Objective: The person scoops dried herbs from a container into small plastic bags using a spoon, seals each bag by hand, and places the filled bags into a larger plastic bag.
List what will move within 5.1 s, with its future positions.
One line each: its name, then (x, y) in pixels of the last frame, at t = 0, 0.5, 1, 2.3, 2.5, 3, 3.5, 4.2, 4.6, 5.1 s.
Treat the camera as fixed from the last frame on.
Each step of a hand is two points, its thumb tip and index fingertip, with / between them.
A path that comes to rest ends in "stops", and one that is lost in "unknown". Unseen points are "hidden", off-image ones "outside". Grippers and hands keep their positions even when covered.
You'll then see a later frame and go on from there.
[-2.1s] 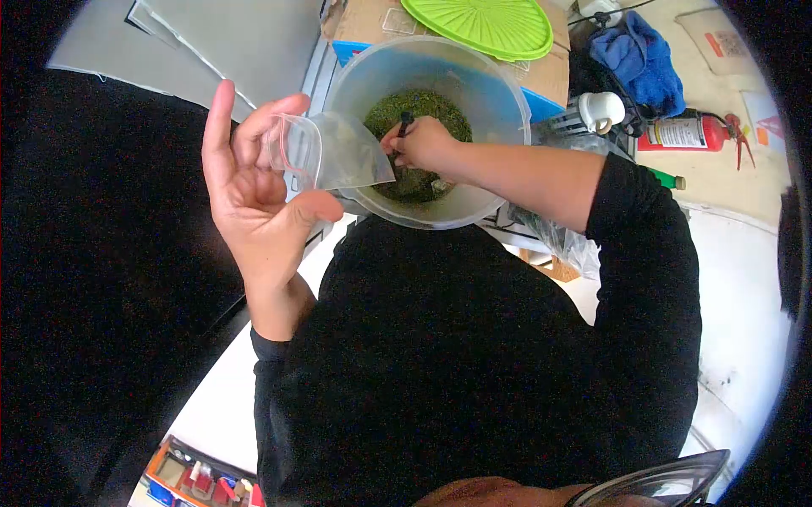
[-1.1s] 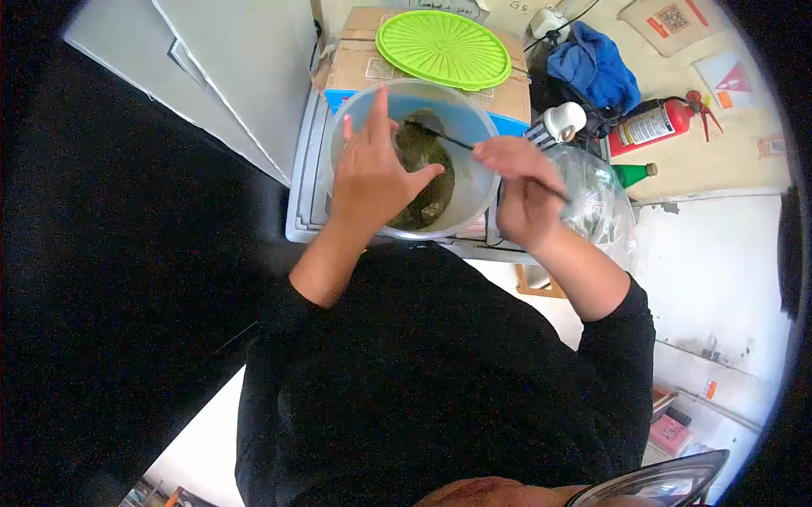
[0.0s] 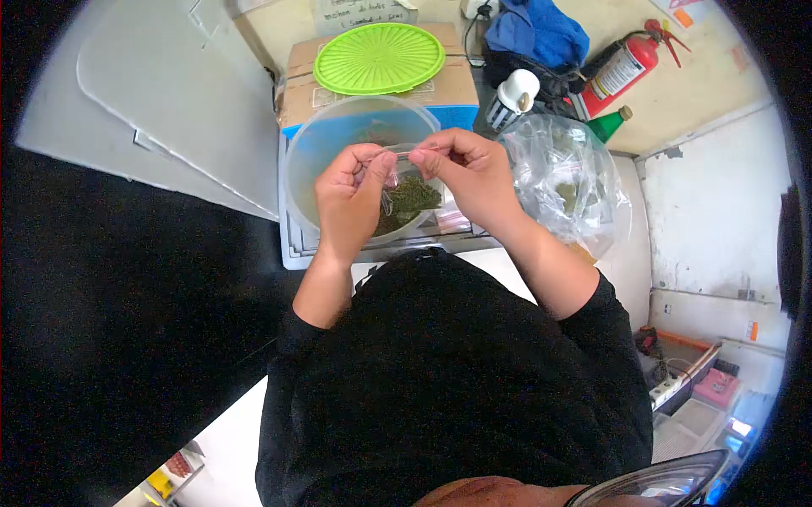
small clear zip bag: (409, 181) (551, 197) (541, 218) hidden hidden hidden hidden hidden hidden hidden
small clear zip bag: hidden hidden hidden hidden hidden hidden (436, 209) (427, 358) (491, 403) (450, 372)
large clear plastic bag: (562, 184) (562, 184) (553, 186) (550, 171) stops
left hand: (388, 159)/(390, 154) (514, 174)/(514, 165) (529, 224)/(529, 202) (416, 166)/(415, 161) (372, 200)/(332, 191) (332, 233)/(326, 218) (370, 298)/(368, 280) (443, 356)/(435, 330) (490, 406)/(488, 408) (448, 376)/(443, 384)
right hand: (417, 156)/(416, 154) (581, 182)/(576, 174) (567, 230)/(560, 205) (575, 203)/(575, 195) (459, 232)/(450, 223) (450, 212)/(448, 210) (444, 197)/(441, 192) (444, 369)/(433, 345) (494, 421)/(494, 409) (456, 383)/(457, 375)

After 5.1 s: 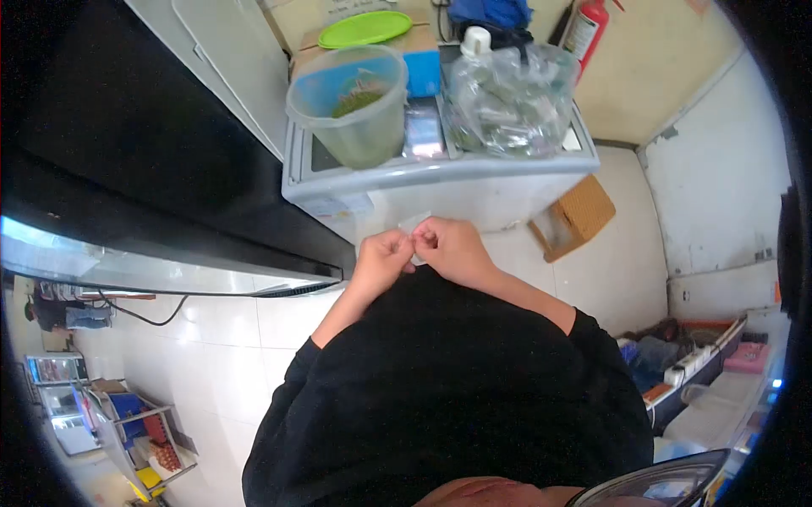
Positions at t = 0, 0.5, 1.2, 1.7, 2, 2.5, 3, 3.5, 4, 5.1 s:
black long-handled spoon: (354, 125) (354, 125) (348, 122) (344, 120) (360, 70) (386, 52) hidden hidden hidden (328, 87)
small clear zip bag: (414, 231) (309, 136) (224, 126) (244, 86) (271, 71) (342, 65) (332, 66) (344, 66) (349, 61) hidden
left hand: (413, 239)/(410, 254) (301, 129)/(305, 133) (200, 122)/(214, 119) (245, 85)/(222, 90) (288, 73)/(257, 60) (355, 72)/(331, 53) (343, 66)/(321, 49) (335, 53)/(339, 52) (343, 51)/(345, 49) (300, 46)/(304, 52)
right hand: (419, 241)/(421, 236) (312, 149)/(311, 143) (343, 123)/(341, 121) (330, 119)/(337, 128) (345, 58)/(342, 71) (369, 45)/(360, 40) (357, 70)/(349, 54) (354, 48)/(356, 48) (350, 49)/(350, 52) (420, 123)/(421, 125)

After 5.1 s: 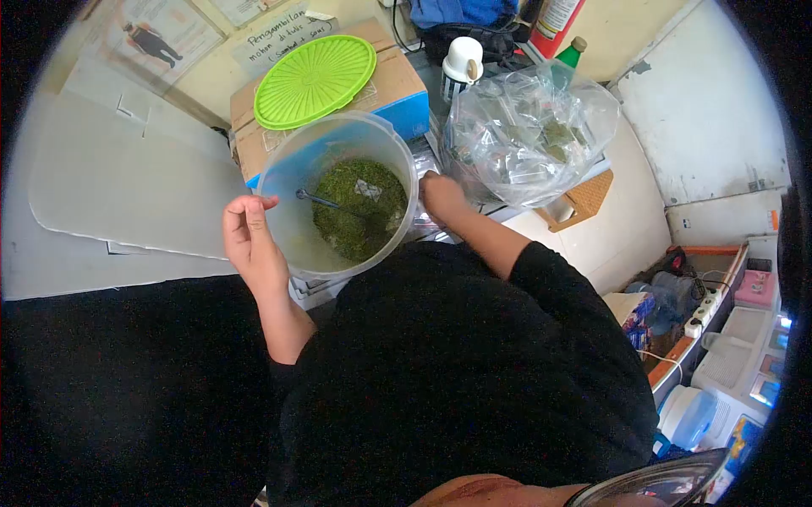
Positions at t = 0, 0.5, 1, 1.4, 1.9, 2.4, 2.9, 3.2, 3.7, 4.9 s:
black long-handled spoon: (337, 207) (337, 207) (337, 207) (337, 207) (337, 207) (341, 214) (339, 215) (342, 212) (330, 147) (343, 163)
small clear zip bag: hidden (384, 152) (337, 227) (331, 219) (281, 293) (207, 261) (214, 260) (215, 256) (226, 240) (242, 236)
left hand: (253, 200)/(262, 204) (347, 198)/(354, 201) (338, 221)/(341, 229) (329, 227)/(323, 241) (256, 268)/(288, 216) (184, 276)/(184, 226) (227, 270)/(173, 248) (240, 259)/(165, 253) (253, 236)/(172, 236) (265, 233)/(185, 226)
right hand: (424, 189)/(424, 189) (399, 186)/(398, 180) (344, 234)/(341, 217) (344, 211)/(339, 201) (293, 266)/(294, 257) (335, 219)/(340, 205) (340, 222)/(343, 215) (337, 236)/(342, 238) (298, 161)/(301, 166) (320, 166)/(324, 176)

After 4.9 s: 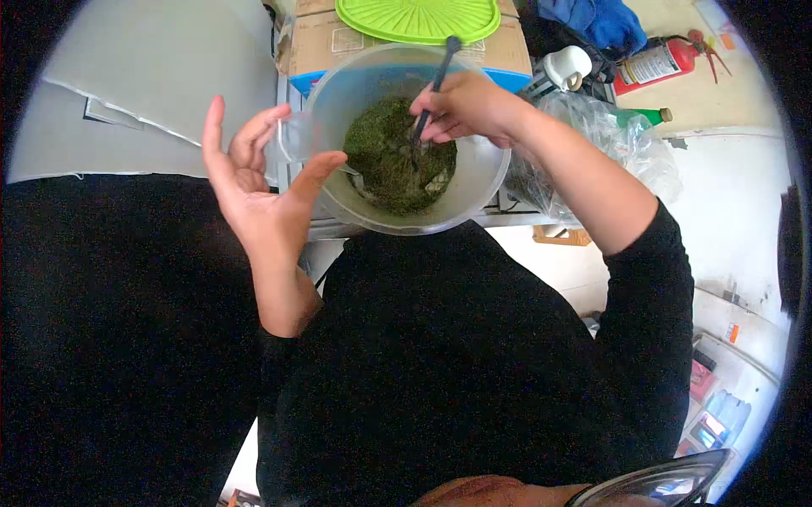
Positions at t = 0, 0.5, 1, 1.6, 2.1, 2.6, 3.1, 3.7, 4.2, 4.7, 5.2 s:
black long-handled spoon: (429, 104) (515, 112) (508, 170) hidden hidden hidden hidden hidden hidden hidden hidden
small clear zip bag: (308, 144) (411, 143) (416, 152) (435, 151) (449, 174) (485, 187) hidden hidden hidden hidden hidden
small clear zip bag: hidden hidden hidden hidden hidden hidden hidden (541, 137) (467, 149) (440, 153) (411, 208)
left hand: (342, 153)/(221, 100) (433, 164)/(359, 69) (439, 164)/(368, 72) (427, 143)/(392, 97) (431, 140)/(432, 135) (454, 161)/(459, 149) (419, 116)/(421, 115) (428, 142)/(426, 118) (457, 183)/(449, 194) (441, 179)/(428, 202) (372, 157)/(383, 143)
right hand: (419, 98)/(413, 110) (523, 105)/(509, 101) (502, 169)/(498, 170) (433, 164)/(442, 129) (464, 142)/(458, 134) (520, 169)/(511, 163) (571, 173)/(565, 161) (554, 146)/(554, 145) (473, 208)/(486, 180) (461, 192)/(464, 181) (430, 231)/(413, 220)

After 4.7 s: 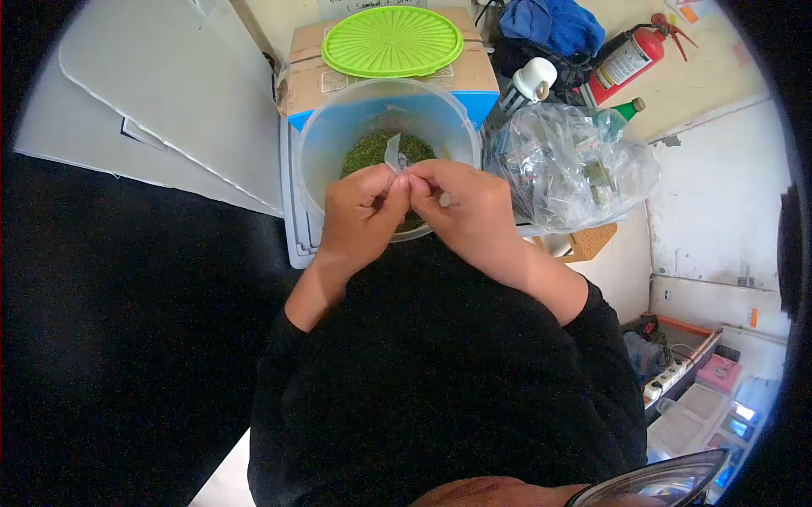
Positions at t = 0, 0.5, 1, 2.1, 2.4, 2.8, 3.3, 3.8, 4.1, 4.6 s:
black long-handled spoon: hidden hidden hidden (357, 203) (363, 171) (412, 122) (401, 134) (372, 177) (371, 164) (457, 90)
small clear zip bag: (397, 157) (382, 200) (260, 192) (268, 162) (279, 153) (309, 151) (377, 159) (328, 151) (319, 152) (358, 147)
left hand: (402, 180)/(396, 202) (339, 161)/(351, 154) (191, 181)/(250, 123) (241, 168)/(215, 129) (280, 168)/(229, 123) (326, 157)/(279, 111) (387, 169)/(351, 130) (342, 155)/(309, 121) (331, 154)/(294, 119) (373, 159)/(331, 117)
right hand: (415, 185)/(418, 176) (387, 214)/(370, 204) (388, 179)/(367, 180) (365, 210)/(362, 208) (360, 179)/(365, 194) (429, 98)/(418, 120) (419, 151)/(417, 138) (378, 189)/(387, 186) (368, 188)/(379, 198) (469, 79)/(454, 95)

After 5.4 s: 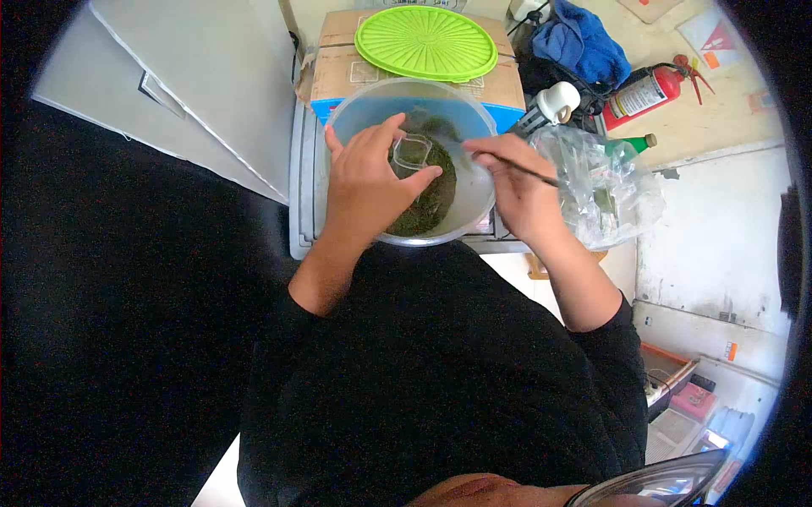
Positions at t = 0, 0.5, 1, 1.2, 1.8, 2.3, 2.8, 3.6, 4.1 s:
black long-handled spoon: (495, 156) (438, 148) (383, 143) stops
small clear zip bag: (411, 156) (432, 162) (440, 182) (439, 192) (595, 180) (611, 207) (611, 207) hidden hidden
small clear zip bag: hidden hidden hidden hidden hidden hidden (502, 170) (449, 156) (427, 182)
left hand: (431, 171)/(404, 117) (432, 154)/(428, 134) (444, 155)/(445, 148) (453, 164)/(455, 157) (377, 121)/(395, 128) (357, 120)/(333, 83) (482, 178)/(478, 178) (455, 183)/(449, 196) (409, 168)/(397, 189)
right hand: (483, 160)/(473, 150) (434, 176)/(446, 142) (479, 162)/(474, 156) (471, 167)/(464, 165) (642, 181)/(646, 171) (486, 206)/(482, 206) (525, 163)/(526, 160) (467, 190)/(473, 179) (457, 220)/(449, 207)

